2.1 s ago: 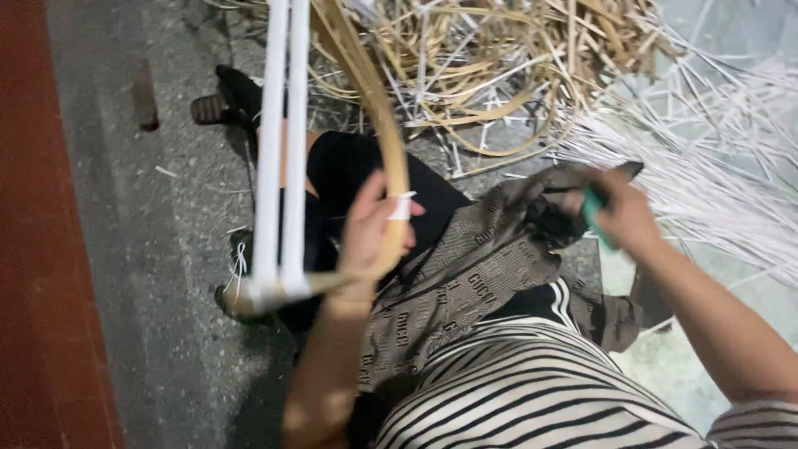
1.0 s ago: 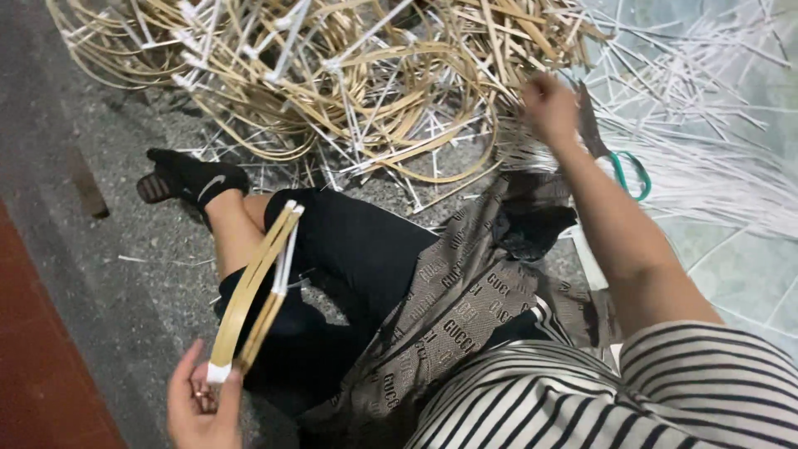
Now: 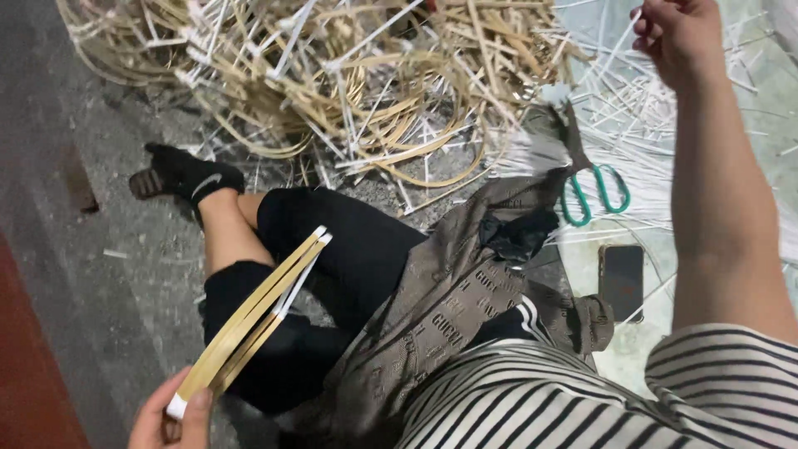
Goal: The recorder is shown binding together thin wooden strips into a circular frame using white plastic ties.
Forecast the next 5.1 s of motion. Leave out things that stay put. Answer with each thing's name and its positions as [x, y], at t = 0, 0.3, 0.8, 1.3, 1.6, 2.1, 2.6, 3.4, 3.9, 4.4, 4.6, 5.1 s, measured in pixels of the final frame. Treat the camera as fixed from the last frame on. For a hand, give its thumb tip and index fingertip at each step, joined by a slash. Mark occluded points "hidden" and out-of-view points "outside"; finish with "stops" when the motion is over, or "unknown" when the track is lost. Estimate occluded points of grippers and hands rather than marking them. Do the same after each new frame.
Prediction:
U-shaped bamboo frame with white crossbars: [246, 322] [272, 303] [250, 317] [265, 330] [313, 355] [271, 348] [273, 345] [286, 371] [276, 387] [300, 369] [288, 369] [290, 360]
white plastic tie strip: [620, 44] [556, 79] [467, 127] [389, 84] [265, 254] [269, 223] [245, 232] [410, 422] [375, 397] [264, 323] [281, 318] [355, 423]
left hand: [199, 387]/[185, 371] [222, 374]/[202, 356] [198, 397]/[173, 382] [213, 380]/[205, 353] [278, 333]/[267, 320] [258, 380]/[235, 368] [259, 360]/[264, 359] [290, 387]/[271, 372] [285, 396]/[271, 382] [301, 394]/[284, 381] [286, 393]/[271, 381] [282, 387]/[270, 376]
right hand: [648, 11]/[655, 13] [492, 134]/[488, 123] [459, 149]/[464, 145] [389, 150]/[390, 150] [276, 272]/[271, 265] [258, 284]/[253, 279] [257, 314]/[253, 310] [323, 370]/[315, 375] [305, 394]/[292, 390] [309, 336]/[311, 331] [306, 316]/[314, 305] [322, 415]/[312, 413]

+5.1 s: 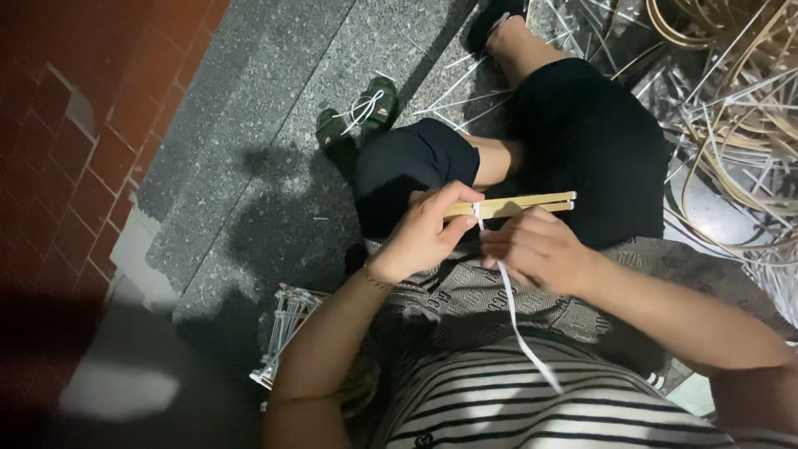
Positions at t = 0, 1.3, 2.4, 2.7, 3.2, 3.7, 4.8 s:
U-shaped bamboo frame with white crossbars: [505, 207] [503, 224] [510, 212] [505, 190] [501, 140] [511, 155] [513, 171]
white plastic tie strip: [511, 299] [508, 145] [500, 176] [486, 133] [502, 199] [511, 193] [490, 186]
left hand: [473, 217]/[476, 199] [478, 237]/[481, 215] [485, 232]/[490, 201] [463, 192]/[473, 170] [457, 185]/[471, 186] [475, 193]/[487, 201] [477, 198]/[490, 203]
right hand: [487, 267]/[487, 258] [494, 184]/[497, 192] [491, 183]/[485, 189] [531, 149]/[525, 146] [529, 196]/[510, 199] [540, 174]/[515, 200] [520, 195]/[519, 186]

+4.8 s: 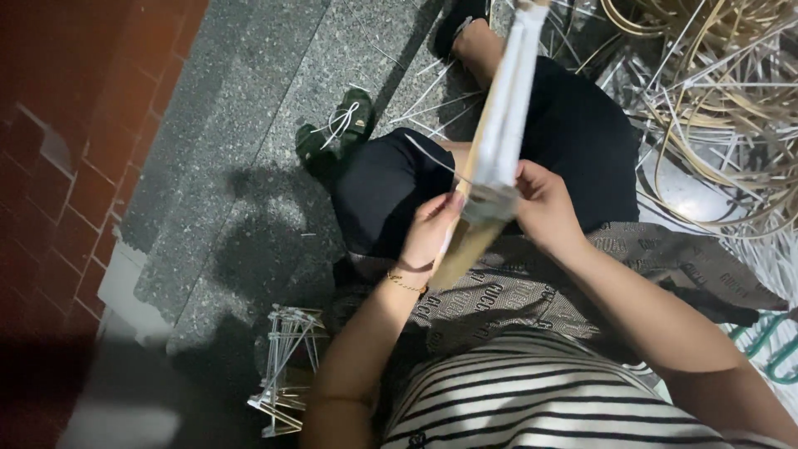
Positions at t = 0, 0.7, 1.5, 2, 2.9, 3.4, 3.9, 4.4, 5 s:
U-shaped bamboo frame with white crossbars: [486, 168] [488, 170] [494, 187] [531, 204] [522, 206] [515, 181] [510, 155] [503, 150] [517, 134]
white plastic tie strip: [463, 186] [470, 201] [486, 215] [496, 224] [490, 223] [491, 212] [476, 200] hidden hidden
left hand: [454, 198]/[467, 202] [466, 197]/[473, 210] [461, 213]/[476, 215] [492, 231]/[507, 248] [487, 237]/[503, 240] [475, 213]/[481, 204] [464, 197]/[479, 194] [460, 195]/[478, 192] [458, 192]/[478, 196]
right hand: [492, 193]/[491, 183] [490, 188]/[484, 187] [496, 175]/[479, 173] [506, 213]/[497, 220] [505, 222]/[501, 219] [517, 207]/[508, 214] [488, 212]/[490, 197] [485, 227]/[474, 210] [473, 211]/[478, 188]

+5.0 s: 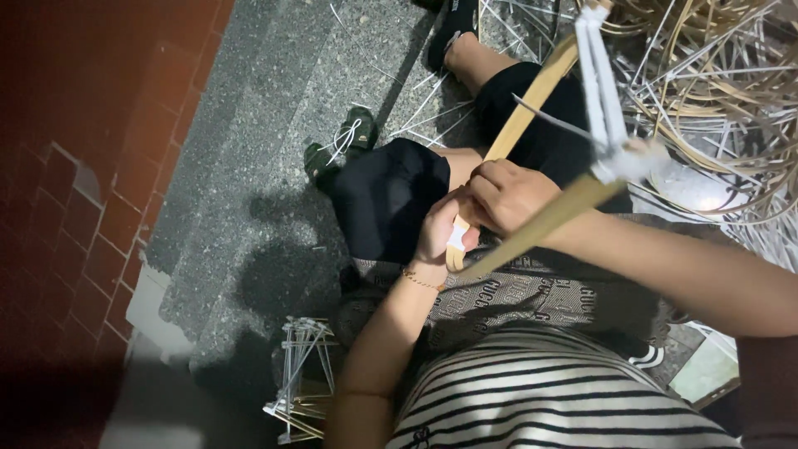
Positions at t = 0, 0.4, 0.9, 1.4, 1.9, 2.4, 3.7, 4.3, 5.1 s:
U-shaped bamboo frame with white crossbars: [511, 135] [503, 149] [489, 162] [491, 129] [518, 129] [519, 134] [497, 131] [470, 169] [485, 194]
green-handled scissors: [783, 319] [783, 319] [783, 319] [783, 319] [797, 309] [661, 269] outside hidden hidden
white plastic tie strip: hidden hidden [497, 208] [507, 216] [553, 210] [574, 194] hidden hidden hidden
white plastic tie strip: hidden hidden hidden hidden hidden hidden hidden [755, 71] [567, 109]
left hand: [457, 195]/[477, 198] [451, 189]/[474, 196] [481, 201]/[505, 202] [497, 182]/[507, 190] [535, 188]/[548, 188] [553, 177]/[565, 187] [461, 185]/[456, 149] [416, 175]/[430, 168] [460, 189]/[457, 197]
right hand: [471, 213]/[474, 190] [481, 218]/[470, 202] [517, 255]/[516, 253] [723, 264]/[751, 249] [777, 338]/outside [633, 305]/[680, 254] [694, 149]/[702, 133] [733, 98]/[739, 80] [531, 147]/[520, 147]

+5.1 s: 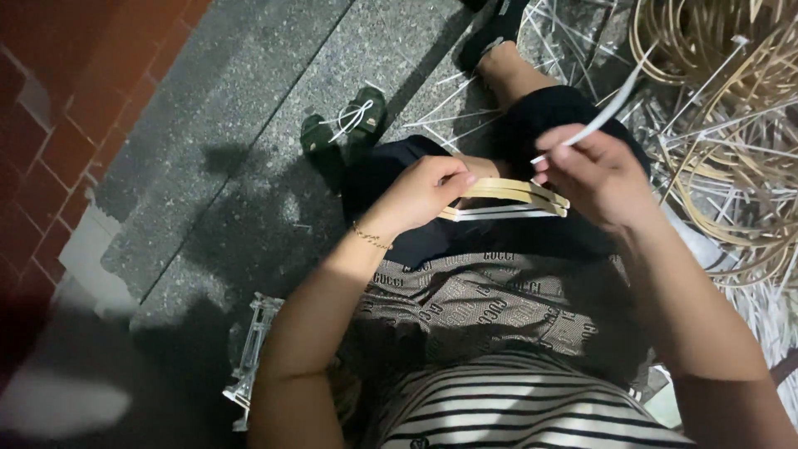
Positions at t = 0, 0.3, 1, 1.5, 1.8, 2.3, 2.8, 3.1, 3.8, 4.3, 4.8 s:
U-shaped bamboo frame with white crossbars: [496, 190] [494, 181] [485, 187] [486, 184] [489, 193] [511, 198] [501, 186] [509, 194] [491, 190] [503, 200] [493, 193]
white plastic tie strip: [601, 118] [675, 154] [559, 290] [518, 280] [546, 288] [458, 153] [486, 245] [485, 203] [478, 201] [514, 134] [481, 217]
left hand: [474, 179]/[466, 188] [472, 167]/[482, 168] [481, 206]/[482, 176] [478, 196]/[480, 169] [474, 195]/[486, 173] [474, 207]/[482, 185] [473, 195]/[479, 178] [471, 203]/[482, 185] [471, 197]/[479, 178] [480, 211]/[482, 191] [473, 199]/[478, 180]
right hand: [557, 150]/[544, 148] [620, 166]/[611, 173] [498, 211]/[504, 215] [491, 208]/[503, 214] [496, 197]/[505, 192] [478, 189]/[480, 192] [491, 226]/[478, 219] [490, 225]/[504, 226] [506, 195]/[503, 189] [499, 170]/[502, 170] [512, 194]/[508, 189]

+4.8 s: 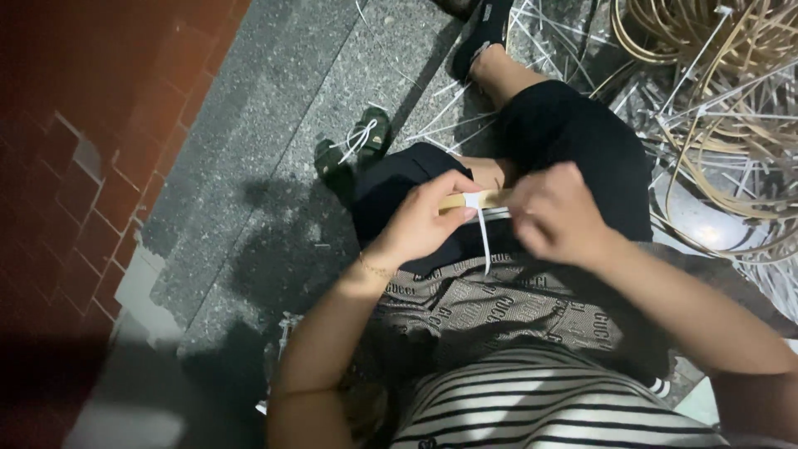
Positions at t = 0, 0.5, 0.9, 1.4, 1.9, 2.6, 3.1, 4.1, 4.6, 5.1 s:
U-shaped bamboo frame with white crossbars: [490, 200] [501, 205] [495, 141] [501, 133] [522, 141] [522, 138] [530, 130] [543, 137] [490, 152] [507, 133]
white plastic tie strip: [481, 224] [486, 167] [439, 118] [490, 192] [509, 177] [500, 193] [502, 190] [504, 193] [507, 199] [509, 191]
left hand: [472, 208]/[474, 189] [478, 221]/[479, 195] [433, 164]/[446, 138] [456, 186]/[471, 201] [481, 193]/[502, 197] [482, 193]/[501, 199] [481, 193]/[501, 196] [485, 193]/[500, 193] [474, 187]/[501, 180] [503, 190]/[520, 186]
right hand: [510, 199]/[506, 195] [482, 162]/[484, 168] [580, 82]/[567, 84] [511, 202]/[504, 209] [522, 175]/[521, 171] [504, 195]/[513, 184] [508, 190]/[511, 172] [509, 233]/[497, 211] [530, 239]/[511, 217] [520, 238]/[511, 221]

